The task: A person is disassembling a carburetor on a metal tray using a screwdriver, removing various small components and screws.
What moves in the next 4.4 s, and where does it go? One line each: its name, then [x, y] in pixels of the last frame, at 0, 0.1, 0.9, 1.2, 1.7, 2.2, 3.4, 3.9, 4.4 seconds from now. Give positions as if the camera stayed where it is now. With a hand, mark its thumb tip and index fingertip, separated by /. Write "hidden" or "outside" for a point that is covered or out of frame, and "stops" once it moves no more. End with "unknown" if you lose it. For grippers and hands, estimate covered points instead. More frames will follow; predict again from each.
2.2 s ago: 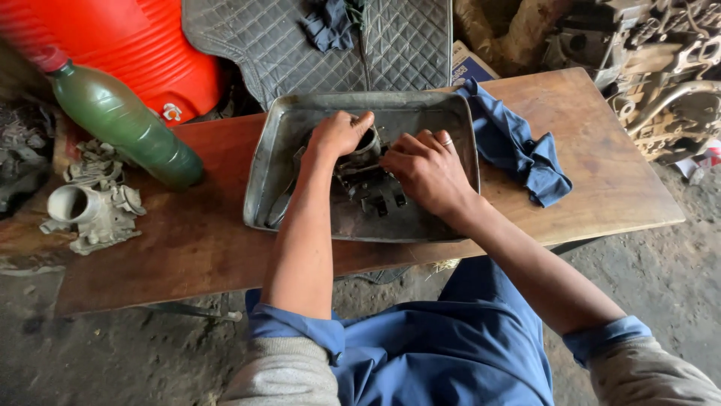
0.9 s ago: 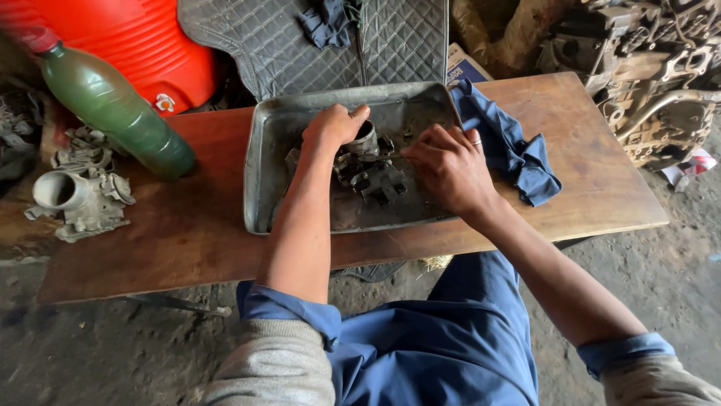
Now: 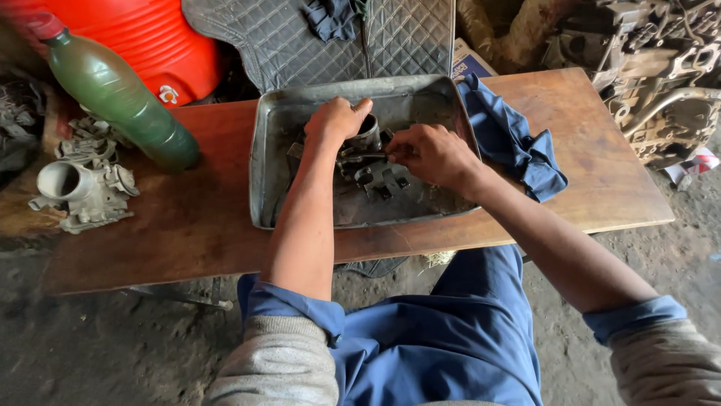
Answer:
screwdriver: [381, 156] [381, 151] [376, 156] [375, 155] [372, 157] [389, 153] [386, 158] [408, 148] [414, 145]
left hand: [372, 95]/[349, 123] [369, 91]/[349, 122] [370, 98]/[349, 126] [372, 98]/[351, 123] [374, 102]/[350, 123] [372, 98]/[352, 119] [373, 101]/[352, 121] [371, 97]/[356, 125] [365, 173]/[363, 167]
right hand: [390, 158]/[391, 156] [387, 146]/[391, 147] [390, 147]/[401, 159] [388, 148]/[392, 152] [381, 143]/[391, 152] [388, 157]/[389, 155] [395, 160]/[392, 155] [416, 151]/[416, 140] [426, 156]/[433, 152]

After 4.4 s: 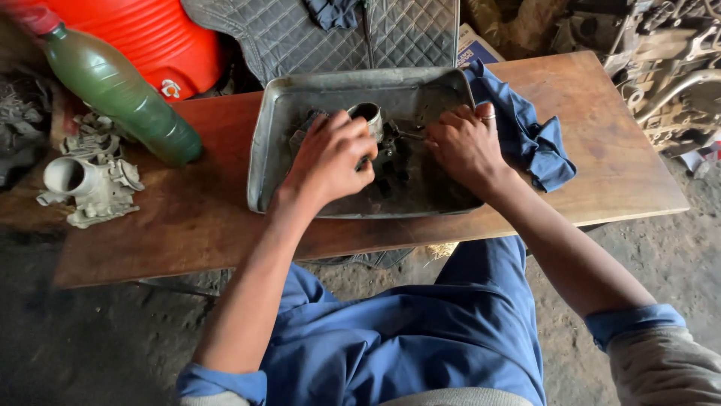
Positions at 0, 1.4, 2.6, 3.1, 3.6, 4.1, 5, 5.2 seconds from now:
right hand: [429, 146]/[437, 141] [384, 155]/[400, 152] stops

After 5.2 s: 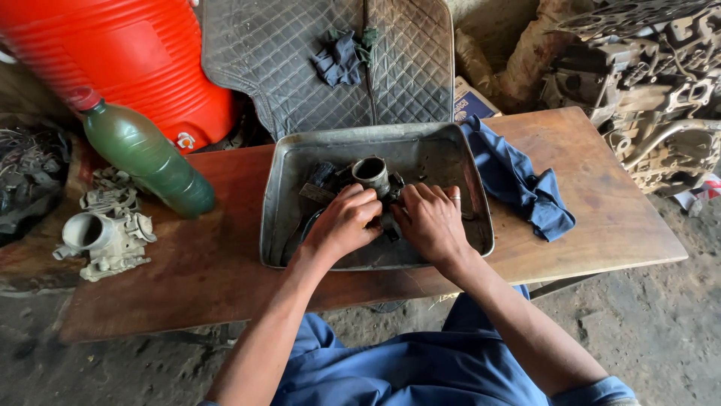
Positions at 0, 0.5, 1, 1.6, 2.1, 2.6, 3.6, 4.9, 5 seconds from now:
carburetor body with round throat: [368, 183] [369, 183] [368, 183] [368, 182] [364, 192] [368, 219] [371, 177] [371, 183] [371, 183]
dark metal carburetor bracket: [389, 226] [389, 227] [389, 227] [388, 225] [385, 240] [391, 261] [391, 219] [390, 226] [389, 226]
left hand: [378, 221]/[373, 222] [381, 221]/[377, 219] [378, 220]/[375, 220] [377, 220]/[373, 218] [378, 236]/[369, 237] [381, 258]/[373, 261] [381, 213]/[375, 210] [375, 222]/[372, 224] [375, 221]/[370, 224]
right hand: [390, 208]/[406, 207] [392, 208]/[409, 210] [392, 206]/[409, 211] [390, 205]/[408, 210] [390, 220]/[407, 224] [393, 242]/[411, 248] [394, 202]/[408, 202] [391, 204]/[412, 214] [391, 205]/[410, 214]

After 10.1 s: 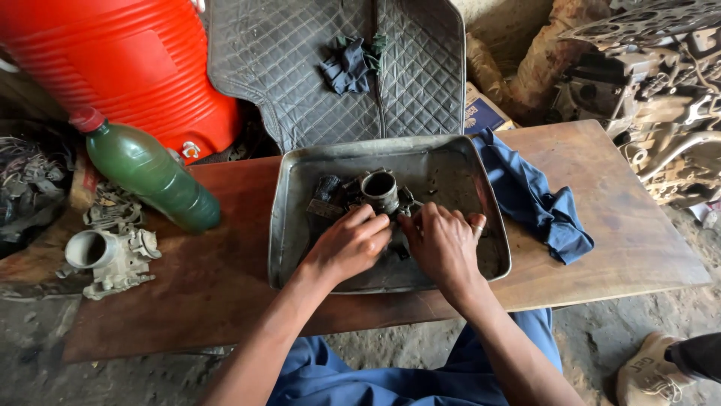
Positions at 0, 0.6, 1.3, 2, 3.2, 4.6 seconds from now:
left hand: [381, 235]/[381, 240] [381, 234]/[379, 240] [385, 233]/[383, 235] [393, 228]/[380, 231] [397, 225]/[389, 221] [386, 227]/[387, 219]
right hand: [404, 221]/[420, 228] [401, 230]/[417, 233] [444, 201]/[447, 192] [407, 226]/[413, 202] [398, 179]/[400, 189] [397, 176]/[399, 186]

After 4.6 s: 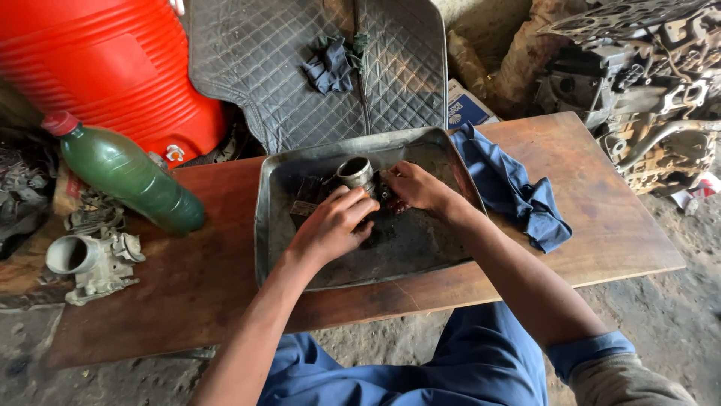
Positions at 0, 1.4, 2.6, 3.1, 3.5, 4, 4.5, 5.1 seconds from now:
screwdriver: hidden [424, 207] [417, 193] [402, 191] [392, 191] [378, 187] [388, 190] [381, 191]
left hand: [371, 222]/[372, 214] [371, 201]/[354, 145] [374, 201]/[356, 147] [376, 197]/[356, 149] [376, 196]/[356, 150] [375, 192]/[360, 148] [373, 193]/[358, 149] [365, 192]/[358, 150]
right hand: [382, 172]/[385, 182] [375, 157]/[384, 176] [436, 200]/[420, 185] [408, 200]/[398, 190] [411, 199]/[399, 188] [404, 205]/[387, 190] [416, 204]/[397, 187] [396, 213]/[381, 196]

